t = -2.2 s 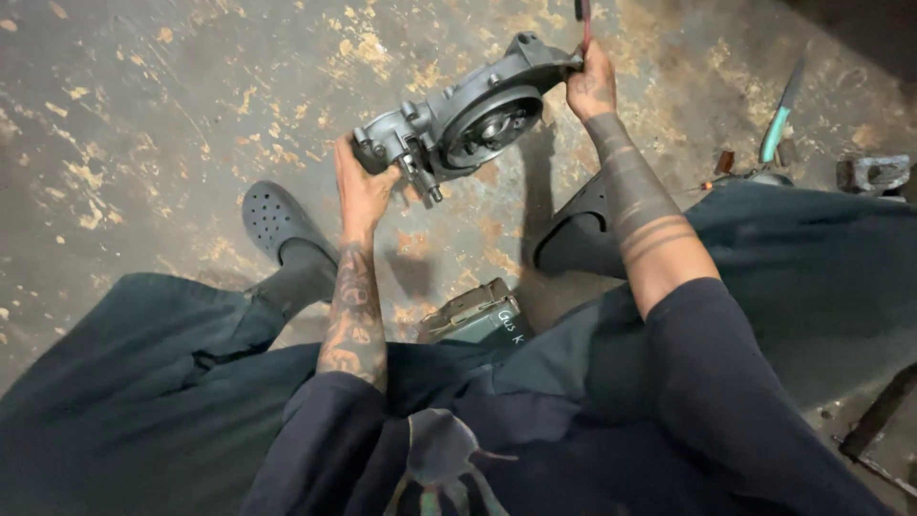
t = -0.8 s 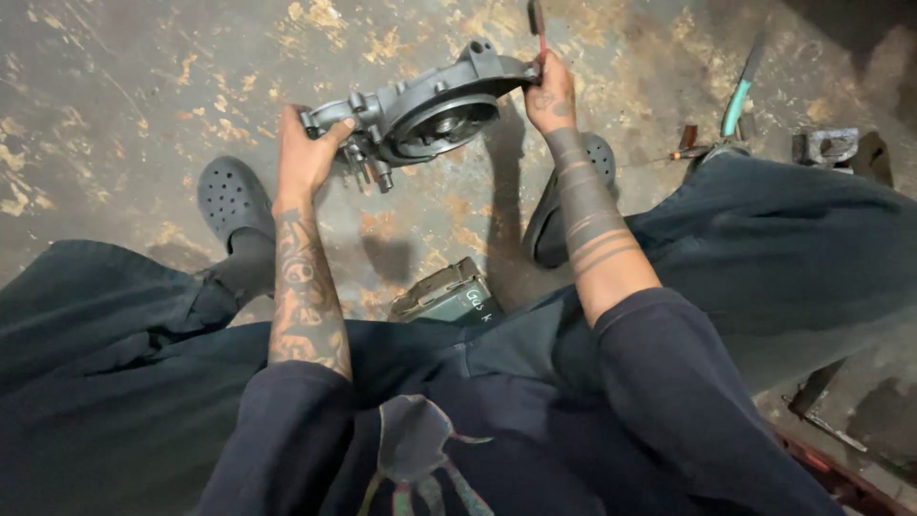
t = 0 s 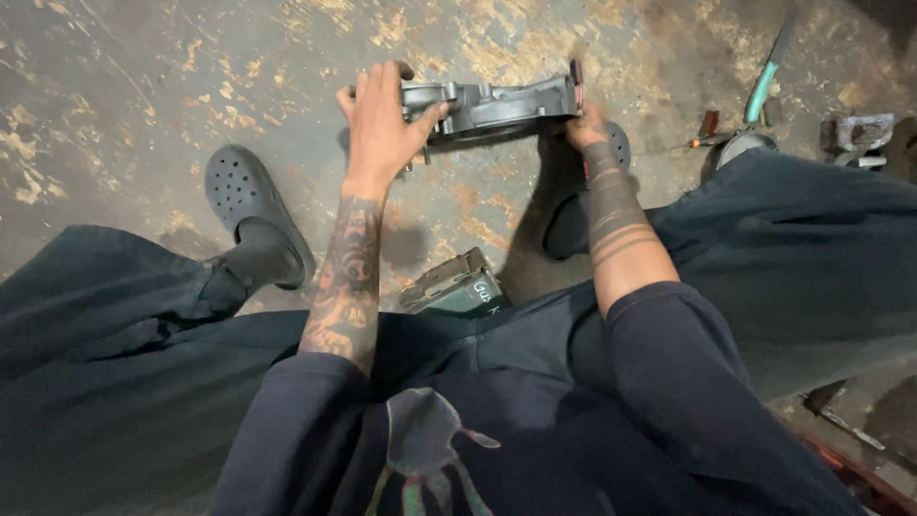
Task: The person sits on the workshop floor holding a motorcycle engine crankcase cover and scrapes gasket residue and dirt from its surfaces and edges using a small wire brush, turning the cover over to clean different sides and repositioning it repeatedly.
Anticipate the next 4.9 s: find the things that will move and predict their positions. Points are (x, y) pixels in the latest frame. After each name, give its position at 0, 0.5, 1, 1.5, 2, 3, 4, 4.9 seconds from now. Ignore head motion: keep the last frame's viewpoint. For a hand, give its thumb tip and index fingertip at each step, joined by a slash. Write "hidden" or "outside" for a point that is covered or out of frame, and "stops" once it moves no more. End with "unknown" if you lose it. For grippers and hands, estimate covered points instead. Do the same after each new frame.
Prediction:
grey metal crankcase cover: (480, 109) (484, 109) (480, 111) (496, 101) (503, 80) (477, 87) (435, 124) (456, 120)
small red-handled wire brush: (580, 103) (592, 106) (626, 105) (610, 101) (598, 64) (542, 125) (466, 133) (459, 144)
left hand: (445, 106)/(410, 78) (437, 103)/(411, 82) (439, 105)/(407, 72) (434, 112)/(406, 93) (457, 134)/(450, 135) (436, 111)/(418, 90) (435, 133)/(430, 96) (451, 137)/(452, 99)
right hand: (571, 116)/(567, 108) (583, 119)/(575, 111) (614, 96)/(603, 98) (599, 67)/(593, 87) (592, 17)/(589, 23) (546, 125)/(557, 120) (457, 146)/(473, 120) (446, 171)/(456, 136)

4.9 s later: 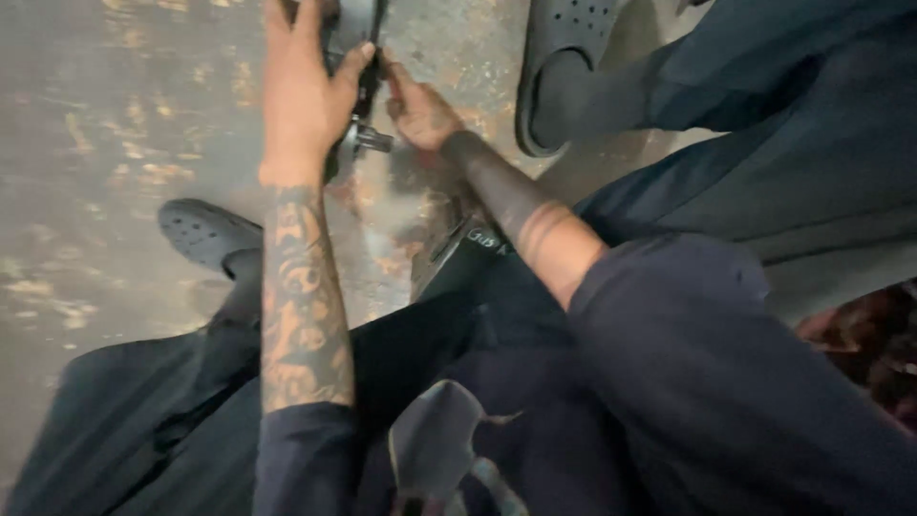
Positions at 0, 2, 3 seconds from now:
small red-handled wire brush: (390, 69) (394, 69) (456, 35)
right hand: (397, 111)/(380, 62) (400, 96)/(389, 44) (419, 33)/(383, 39)

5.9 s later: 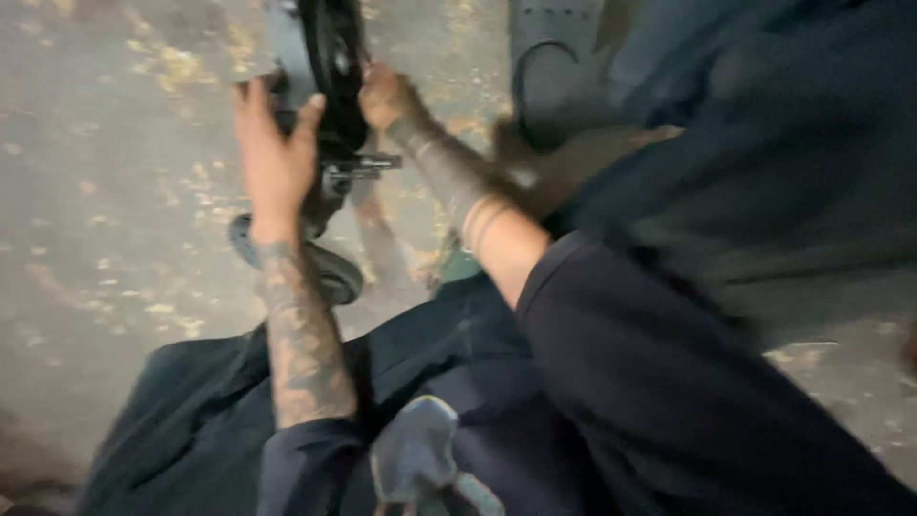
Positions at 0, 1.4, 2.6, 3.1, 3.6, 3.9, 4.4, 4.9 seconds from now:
grey metal crankcase cover: (322, 72) (408, 112) (369, 55) (412, 81) (367, 119) (367, 119) (361, 103) (355, 102)
small red-handled wire brush: (368, 72) (455, 142) hidden hidden (376, 72) (380, 66) (372, 93) (361, 106)
left hand: (317, 118)/(282, 89) (292, 132)/(290, 124) (273, 137)/(293, 132) (283, 145)/(293, 138) unknown
right hand: (368, 81)/(365, 82) (447, 130)/(452, 133) (489, 69)/(501, 71) (483, 65)/(473, 70) (397, 89)/(355, 48) (411, 86)/(365, 62) (406, 99)/(359, 87) (395, 105)/(343, 96)

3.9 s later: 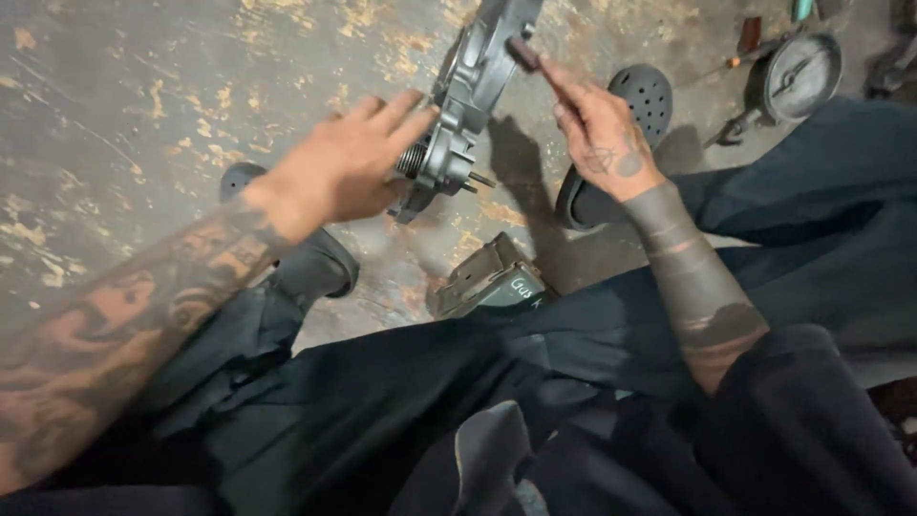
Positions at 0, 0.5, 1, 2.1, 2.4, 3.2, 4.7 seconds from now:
grey metal crankcase cover: (470, 97) (468, 84) (465, 80) (465, 77) (463, 76) (464, 69) (458, 55)
small red-handled wire brush: (552, 80) (525, 99) (514, 108) (514, 111) (515, 98) (524, 94) (520, 43)
left hand: (396, 188)/(432, 109) (410, 184)/(428, 122) (393, 174)/(428, 128) (381, 162)/(429, 124) (378, 161)/(428, 121) (372, 174)/(427, 122) (433, 192)/(444, 101)
right hand: (565, 114)/(543, 69) (555, 124)/(518, 87) (551, 127)/(504, 90) (560, 129)/(506, 91) (568, 131)/(503, 89) (582, 110)/(520, 68) (558, 66)/(514, 29)

